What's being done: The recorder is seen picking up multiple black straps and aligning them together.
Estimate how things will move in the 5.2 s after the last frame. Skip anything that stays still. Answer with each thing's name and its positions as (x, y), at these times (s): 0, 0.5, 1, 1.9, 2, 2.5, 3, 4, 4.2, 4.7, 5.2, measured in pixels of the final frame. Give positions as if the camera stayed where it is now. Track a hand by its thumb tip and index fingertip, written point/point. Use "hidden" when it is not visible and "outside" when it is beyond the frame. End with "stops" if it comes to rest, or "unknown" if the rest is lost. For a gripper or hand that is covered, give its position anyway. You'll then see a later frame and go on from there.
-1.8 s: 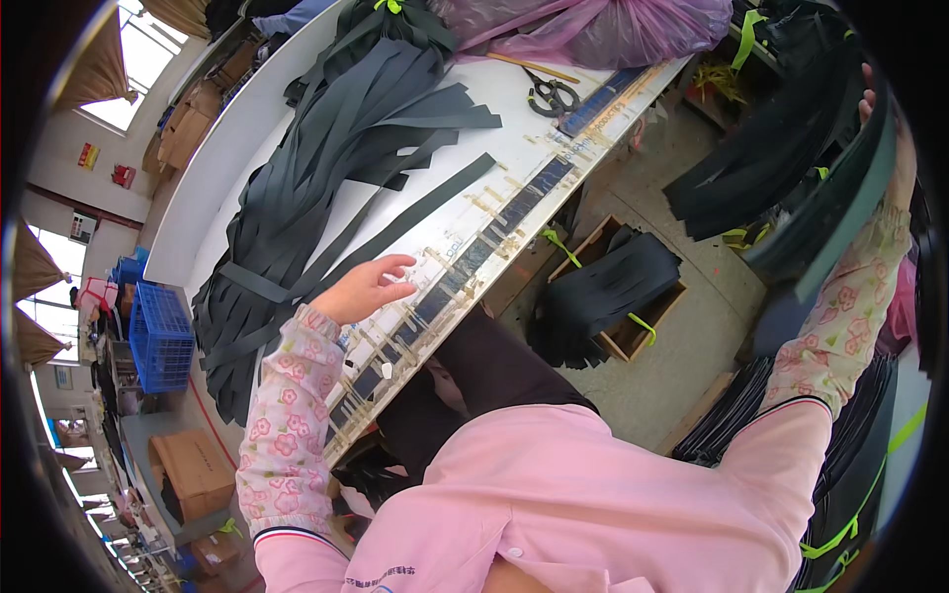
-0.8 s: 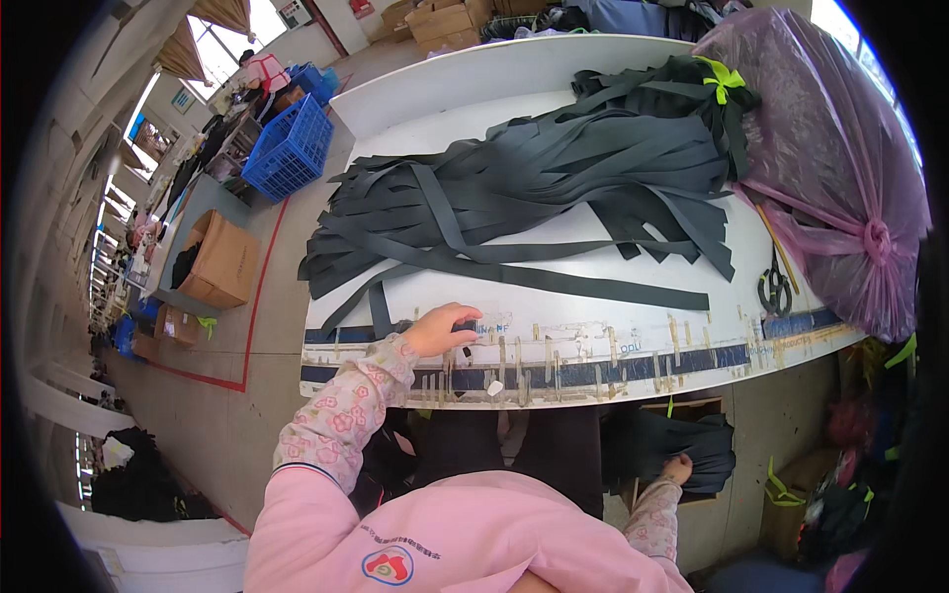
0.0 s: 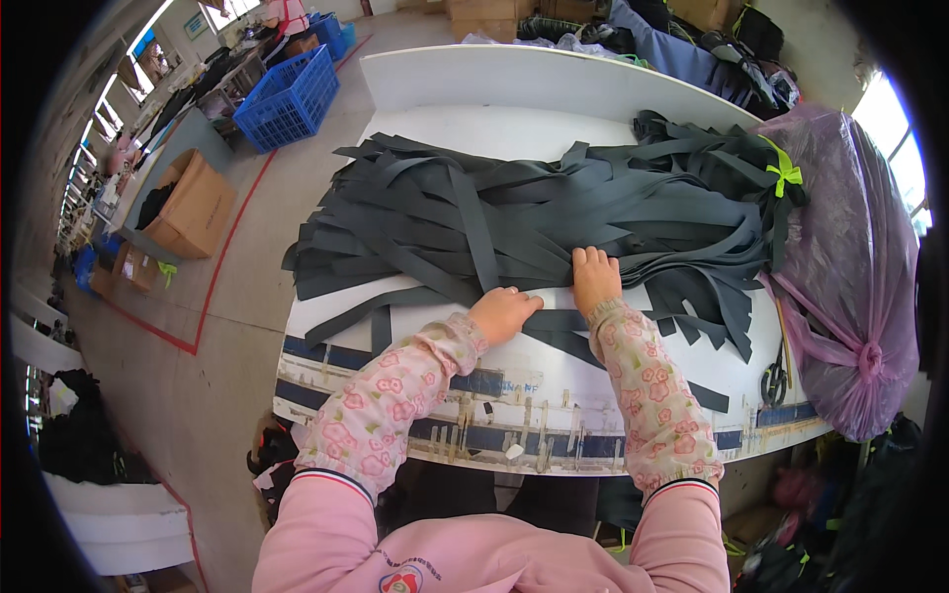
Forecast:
bundle of black straps: (541, 264) (536, 297) (532, 300) (525, 314) (530, 309) (532, 311) (539, 304) hidden hidden hidden hidden
left hand: (519, 326)/(536, 309) (552, 362)/(564, 350) (554, 372)/(563, 361) (498, 319)/(510, 325) (506, 325)/(514, 327) (534, 341)/(526, 334) (514, 326)/(533, 330) unknown
right hand: (577, 288)/(577, 257) (574, 325)/(570, 308) (567, 322)/(563, 303) (546, 338)/(540, 309) (550, 333)/(543, 305) (541, 338)/(539, 308) (548, 335)/(542, 289) (734, 237)/(775, 157) unknown

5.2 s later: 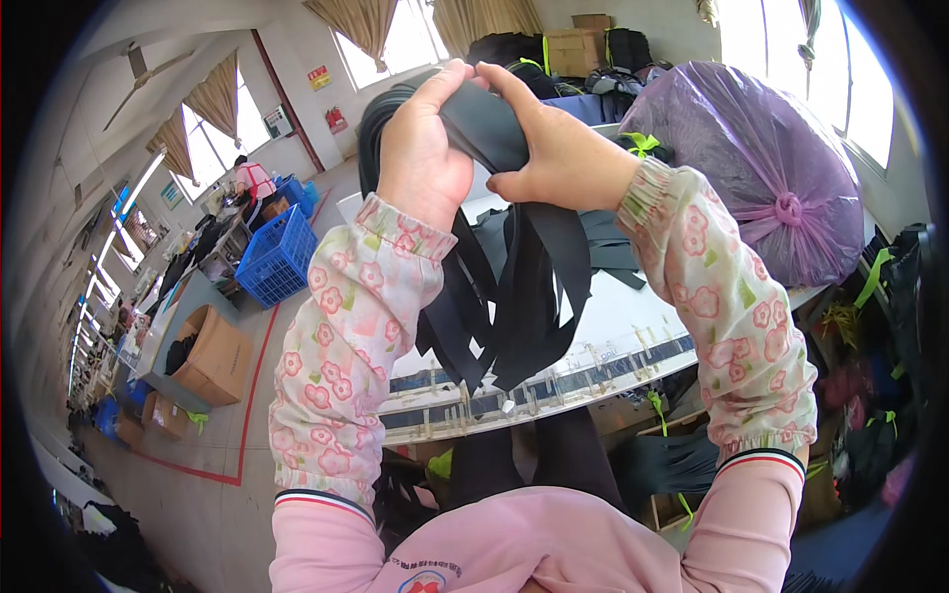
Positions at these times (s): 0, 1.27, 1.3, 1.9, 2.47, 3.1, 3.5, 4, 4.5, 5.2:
bundle of black straps: (482, 122) (793, 63) (778, 60) (737, 160) (687, 122) (724, 134) (595, 402) (412, 465) (393, 452) (374, 447)
left hand: (453, 64)/(463, 67) (650, 231)/(666, 166) (613, 201)/(621, 115) (750, 308)/(738, 210) (685, 384)/(715, 252) (600, 389)/(611, 348) (441, 433)/(445, 400) (403, 468)/(402, 447) (371, 475)/(406, 451) (330, 447)/(345, 402)
right hand: (498, 187)/(489, 76) (805, 108)/(737, 29) (802, 112)/(734, 32) (766, 213)/(716, 124) (730, 172)/(691, 100) (774, 183)/(736, 91) (713, 421)/(690, 365) (415, 487)/(404, 446) (397, 472)/(397, 453) (390, 471)/(389, 449)

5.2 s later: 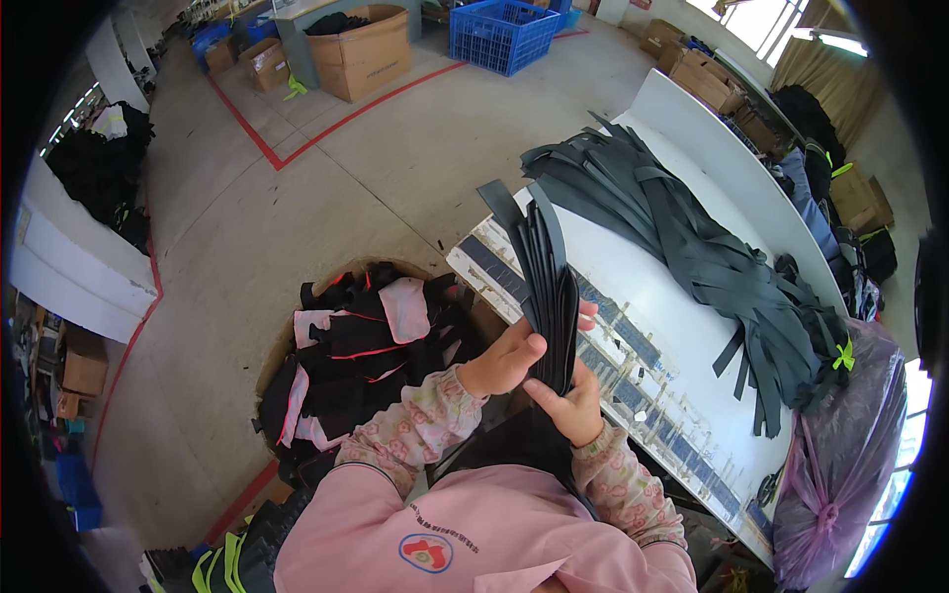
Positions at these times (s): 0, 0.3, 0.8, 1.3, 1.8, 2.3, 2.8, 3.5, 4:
bundle of black straps: (555, 363) (556, 372) (555, 382) (567, 398) (578, 404) (577, 413) (575, 415) (574, 421) (570, 421)
left hand: (539, 341)/(583, 288) (515, 319)/(550, 294) (553, 319)/(596, 282) (583, 364)/(616, 321) (576, 350)/(622, 347) (587, 358)/(620, 360) (585, 368)/(623, 363) (594, 369)/(640, 349) (569, 353)/(624, 355)
right hand: (526, 388)/(540, 357) (532, 390)/(539, 359) (529, 400)/(554, 363) (596, 423)/(603, 361) (614, 341)/(619, 293) (619, 347)/(625, 317) (618, 348)/(618, 316) (650, 315)/(629, 253) (612, 358)/(595, 303)

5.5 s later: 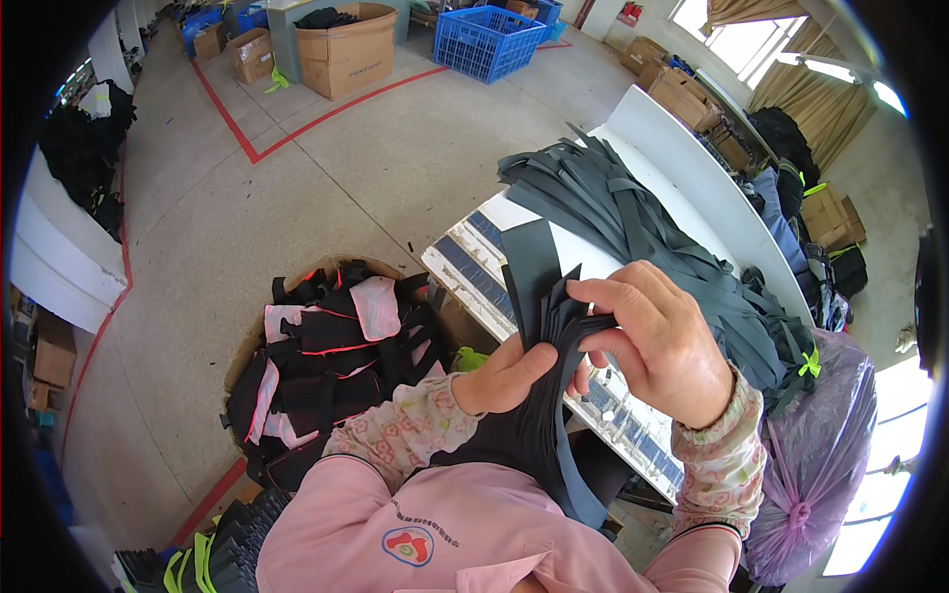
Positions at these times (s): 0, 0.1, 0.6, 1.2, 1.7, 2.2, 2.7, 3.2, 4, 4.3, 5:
bundle of black straps: (544, 415) (544, 415) (541, 411) (543, 418) (537, 417) (547, 417) (546, 418) (548, 426) (567, 436) stops
left hand: (545, 352)/(596, 344) (545, 351)/(596, 349) (526, 350)/(584, 366) (544, 350)/(598, 345) (509, 334)/(580, 361) (542, 341)/(597, 348) (532, 332)/(606, 329) (542, 329)/(603, 323) (591, 425)/(625, 390) (593, 422)/(623, 386) (587, 433)/(619, 404)
right hand: (595, 353)/(588, 295) (593, 357)/(586, 300) (582, 366)/(573, 327) (592, 368)/(572, 304) (579, 372)/(574, 330) (606, 348)/(608, 306) (605, 348)/(585, 288) (598, 361)/(581, 307) (601, 416)/(560, 322) (625, 403)/(585, 286) (606, 397)/(583, 350)

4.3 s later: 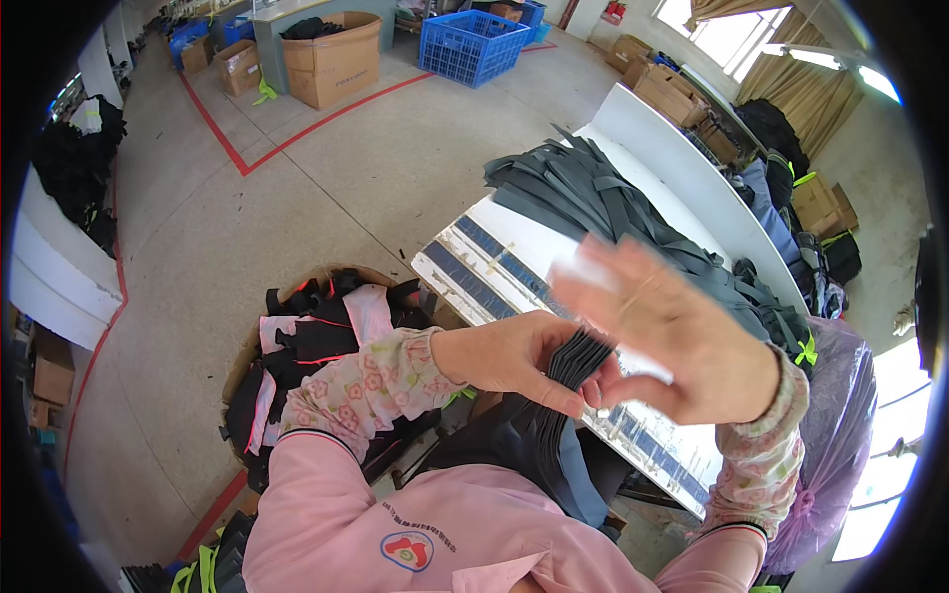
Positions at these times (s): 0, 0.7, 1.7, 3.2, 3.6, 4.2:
bundle of black straps: (556, 433) (561, 438) (626, 439) (749, 362) (770, 399) (600, 399)
small white chalk piece: hidden hidden (609, 410) (640, 395) stops
left hand: (583, 418)/(612, 381) (577, 429)/(609, 400) (625, 317)/(617, 320) unknown
right hand: (614, 398)/(565, 283) (595, 393)/(569, 347) (598, 420)/(608, 409) (625, 494)/(643, 481) (639, 516)/(659, 504) (696, 507)/(703, 493)

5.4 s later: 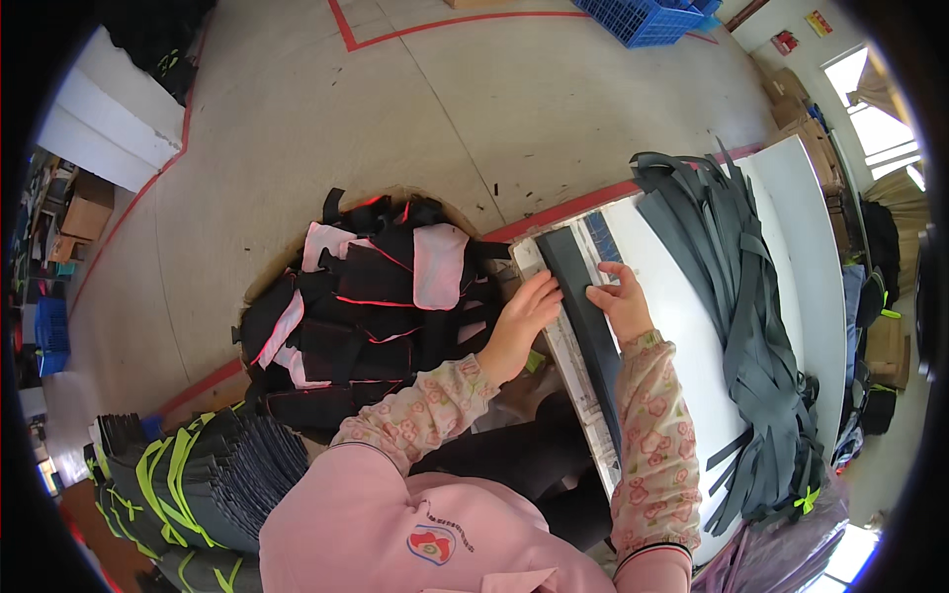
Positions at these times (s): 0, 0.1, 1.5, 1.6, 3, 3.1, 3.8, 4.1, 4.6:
bundle of black straps: (605, 378) (606, 377) (621, 443) (621, 446) (645, 519) (646, 519) (641, 507) stops
left hand: (558, 305)/(558, 275) (553, 308)/(550, 278) (550, 259)/(555, 256) (552, 255)/(555, 253) (592, 398)/(601, 401) (591, 396)/(601, 400) (593, 396)/(601, 400) (595, 397)/(602, 400) (593, 407)/(602, 414)
right hand: (588, 291)/(598, 266) (588, 290)/(598, 265) (622, 504)/(640, 490) (623, 504)/(640, 492) (654, 570)/(670, 576) (652, 572)/(673, 579) (642, 561)/(656, 549) (656, 544)/(668, 544) (661, 549)/(671, 550)

